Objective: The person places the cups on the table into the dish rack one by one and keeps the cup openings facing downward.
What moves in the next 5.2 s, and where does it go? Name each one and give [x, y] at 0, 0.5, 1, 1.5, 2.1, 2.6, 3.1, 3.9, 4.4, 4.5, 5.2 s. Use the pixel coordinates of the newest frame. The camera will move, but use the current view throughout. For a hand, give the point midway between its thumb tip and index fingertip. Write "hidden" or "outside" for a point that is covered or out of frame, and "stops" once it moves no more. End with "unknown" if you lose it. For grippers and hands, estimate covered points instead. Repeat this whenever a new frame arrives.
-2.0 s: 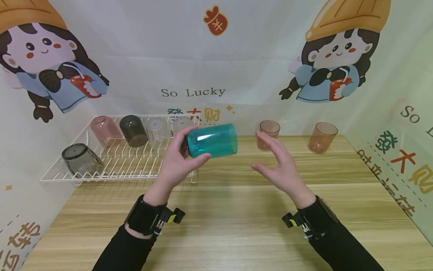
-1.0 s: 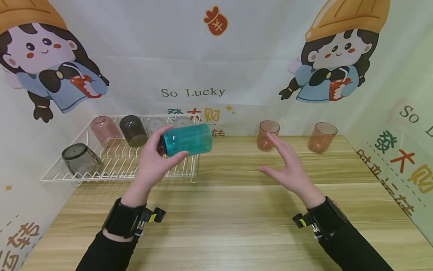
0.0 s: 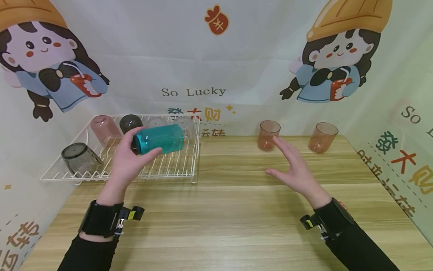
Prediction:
teal plastic cup: [160, 140] [148, 141] [137, 143] [127, 149] [117, 153] [116, 155] [118, 157] stops
left hand: [151, 137] [140, 137] [131, 138] [125, 142] [114, 144] [114, 145] [120, 147] [120, 145] [119, 140] [120, 139] [125, 140]
right hand: [261, 154] [263, 155] [266, 155] [269, 156] [272, 156] [275, 152] [274, 146] [270, 146] [269, 143] [269, 143] [267, 139]

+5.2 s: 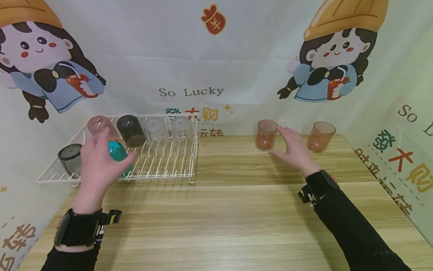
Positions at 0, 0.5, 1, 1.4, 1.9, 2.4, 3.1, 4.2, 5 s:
translucent pink cup: [266, 135] [266, 135] [266, 135] [266, 135] [266, 134] [268, 137] [266, 139] [255, 132] [244, 126]
left hand: [123, 140] [133, 143] [144, 147] [152, 148] [163, 147] [169, 148] [185, 147] [201, 148] [206, 141]

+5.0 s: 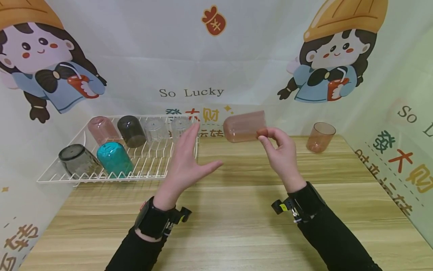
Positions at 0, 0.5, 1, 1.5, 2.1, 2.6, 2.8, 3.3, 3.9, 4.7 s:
translucent pink cup: [244, 126] [237, 130] [231, 134] [229, 135] [229, 138] [229, 141] [226, 141] [220, 142] [206, 144] [188, 144]
left hand: [207, 141] [210, 135] [212, 133] [215, 135] [215, 135] [214, 137] [212, 138] [206, 139] [194, 141] [178, 139]
right hand: [250, 135] [245, 140] [240, 144] [238, 145] [241, 142] [244, 138] [243, 140] [244, 143] [248, 148] [254, 152]

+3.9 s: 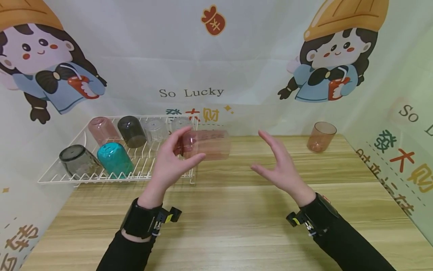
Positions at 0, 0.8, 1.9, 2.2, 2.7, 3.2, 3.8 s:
translucent pink cup: [206, 145] [188, 144] [160, 146] [155, 146] [148, 151] [147, 154] [148, 156]
left hand: [194, 141] [178, 140] [155, 140] [150, 141] [146, 145] [147, 148] [150, 151]
right hand: [248, 148] [254, 152] [265, 157] [268, 158] [269, 159] [271, 160] [275, 157]

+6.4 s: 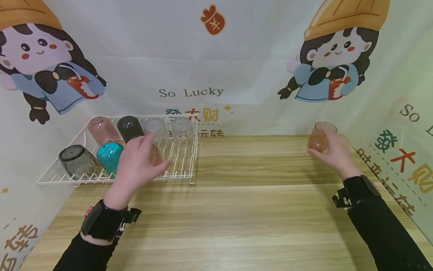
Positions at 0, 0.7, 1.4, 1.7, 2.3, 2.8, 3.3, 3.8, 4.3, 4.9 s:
translucent pink cup: [322, 136] [322, 136] [322, 136] [322, 135] [322, 137] [321, 139] [313, 140] [300, 139] [290, 136] [281, 133]
left hand: [161, 147] [167, 151] [179, 155] [184, 157] [190, 160] [193, 160] [201, 162] [205, 161] [207, 160] [209, 156]
right hand: [302, 139] [302, 136] [302, 136] [302, 137] [306, 136] [307, 139] [301, 141] [291, 141] [284, 140] [278, 138]

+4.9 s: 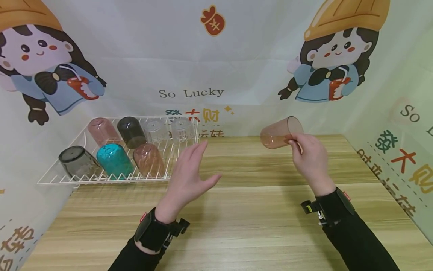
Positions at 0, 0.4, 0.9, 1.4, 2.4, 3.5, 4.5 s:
translucent pink cup: [281, 133] [275, 132] [264, 133] [254, 138] [238, 148] [229, 149] [211, 142]
left hand: [209, 156] [211, 153] [213, 151] [216, 150] [223, 150] [213, 148] [198, 142]
right hand: [278, 138] [274, 139] [266, 141] [260, 147] [249, 156] [254, 150] [258, 151]

